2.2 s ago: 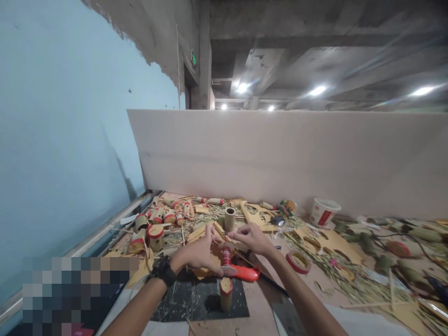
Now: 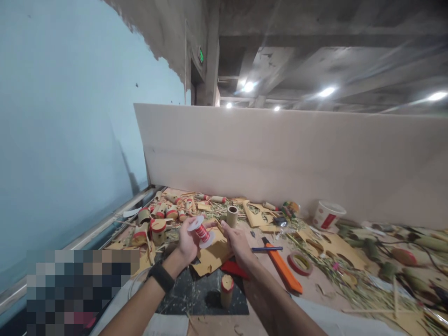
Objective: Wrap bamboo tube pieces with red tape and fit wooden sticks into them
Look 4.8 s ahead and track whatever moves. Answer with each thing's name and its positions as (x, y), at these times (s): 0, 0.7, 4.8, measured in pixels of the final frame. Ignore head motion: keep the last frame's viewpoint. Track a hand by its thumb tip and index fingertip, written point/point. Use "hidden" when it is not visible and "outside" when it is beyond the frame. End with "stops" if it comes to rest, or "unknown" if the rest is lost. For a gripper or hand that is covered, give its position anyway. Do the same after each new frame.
white spool of red string: (202, 231) (199, 241) (194, 261)
left hand: (199, 218)/(206, 217) (203, 222)/(204, 223) (82, 317)/(94, 290)
right hand: (222, 222)/(231, 239) (261, 236)/(267, 246) (259, 274)/(256, 256)

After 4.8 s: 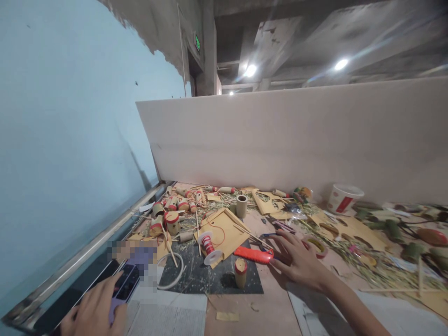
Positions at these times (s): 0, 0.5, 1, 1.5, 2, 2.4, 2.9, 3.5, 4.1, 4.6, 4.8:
white spool of red string: (209, 246) (209, 246) (209, 246) (209, 246) (202, 259) (213, 243) (217, 229) (214, 226) (215, 233) (221, 216) (230, 214)
orange utility knife with black tip: hidden hidden hidden hidden (303, 258) (303, 258) (303, 258) (287, 238) (290, 233) (274, 233) (262, 236)
right hand: (272, 257)/(269, 241) (277, 257)/(273, 235) (283, 262)/(273, 237) (284, 264)/(279, 247) (295, 238)/(293, 239) (294, 238)/(303, 255) (276, 241)/(291, 247) (279, 240)/(289, 243) (281, 237)/(285, 228) (252, 222)/(257, 221) (239, 227)/(245, 220)

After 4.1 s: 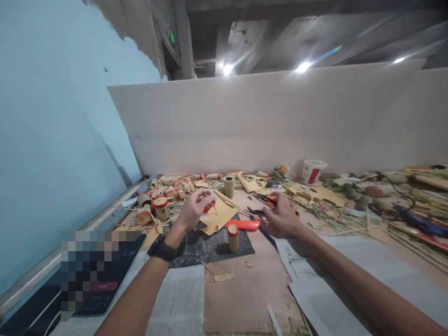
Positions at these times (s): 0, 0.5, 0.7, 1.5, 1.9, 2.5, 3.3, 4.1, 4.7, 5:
white spool of red string: (207, 204) (211, 187) (220, 184) (225, 196) (224, 195) (222, 195) (224, 196) (225, 200) (225, 196) (222, 196)
orange utility knife with black tip: (274, 201) (260, 194) (250, 196) (246, 206) (247, 205) (243, 204) (243, 207) (242, 206) (249, 201) (245, 203)
left hand: (214, 195)/(213, 200) (221, 179)/(220, 190) (229, 177)/(230, 183) (238, 195)/(236, 196) (237, 195)/(236, 195) (236, 193)/(237, 197) (236, 192)/(234, 199) (233, 199)/(230, 207) (232, 194)/(229, 197) (233, 192)/(233, 196)
right hand: (266, 206)/(269, 199) (240, 189)/(245, 190) (229, 194)/(234, 189) (231, 205)/(231, 204) (229, 205)/(231, 203) (228, 204)/(229, 205) (230, 208)/(230, 207) (229, 208)/(229, 186) (230, 199)/(234, 189) (227, 203)/(231, 188)

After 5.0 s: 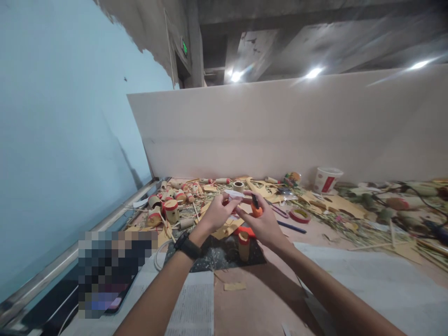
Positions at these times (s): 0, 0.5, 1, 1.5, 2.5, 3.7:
orange utility knife with black tip: (257, 209) (256, 210) (257, 213) (256, 214) (255, 211) (268, 203)
left hand: (244, 198)/(244, 202) (238, 194)/(242, 198) (240, 196)/(242, 198) (246, 202)/(245, 211) (237, 197)/(239, 199) (245, 203)/(236, 201)
right hand: (238, 208)/(242, 194) (235, 208)/(239, 199) (233, 208)/(237, 208) (239, 210)/(234, 206) (235, 209)/(237, 204) (256, 194)/(256, 204)

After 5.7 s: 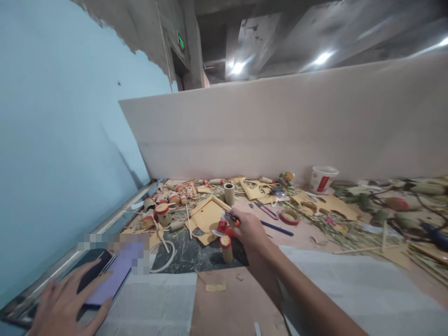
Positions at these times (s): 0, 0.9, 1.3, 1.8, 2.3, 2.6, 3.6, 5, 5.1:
left hand: (100, 298)/(112, 277) (108, 301)/(115, 277) (94, 304)/(100, 288) (98, 309)/(106, 287) (107, 300)/(115, 277) (105, 300)/(114, 267) (92, 311)/(105, 289) (235, 212)/(235, 206) (233, 212)/(232, 205)
right hand: (229, 220)/(227, 219) (229, 217)/(232, 223) (229, 217)/(232, 223) (229, 217)/(231, 222) (230, 217)/(230, 221) (229, 217)/(229, 221) (229, 217)/(230, 221) (233, 214)/(226, 208) (233, 214)/(226, 207)

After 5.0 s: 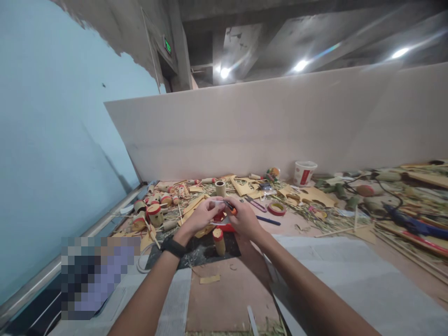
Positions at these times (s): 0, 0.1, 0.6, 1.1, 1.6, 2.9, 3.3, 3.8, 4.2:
white spool of red string: (218, 213) (217, 212) (208, 212) (209, 211) (207, 208) (213, 208) (210, 205) stops
orange utility knife with black tip: (232, 209) (233, 210) (239, 204) (241, 204) (238, 213) (230, 218) (230, 214) (230, 211) (232, 208)
left hand: (226, 205)/(226, 201) (225, 206)/(223, 200) (220, 211)/(216, 205) (220, 205)/(217, 212) (217, 211)/(214, 210) (222, 209)/(219, 211) (220, 203)/(219, 209) stops
right hand: (224, 208)/(218, 203) (225, 208)/(218, 202) (235, 205)/(227, 199) (236, 204)/(231, 199) (232, 216)/(230, 210) (223, 219)/(218, 213) (224, 213)/(217, 205) (222, 212)/(218, 201) (224, 209)/(224, 202)

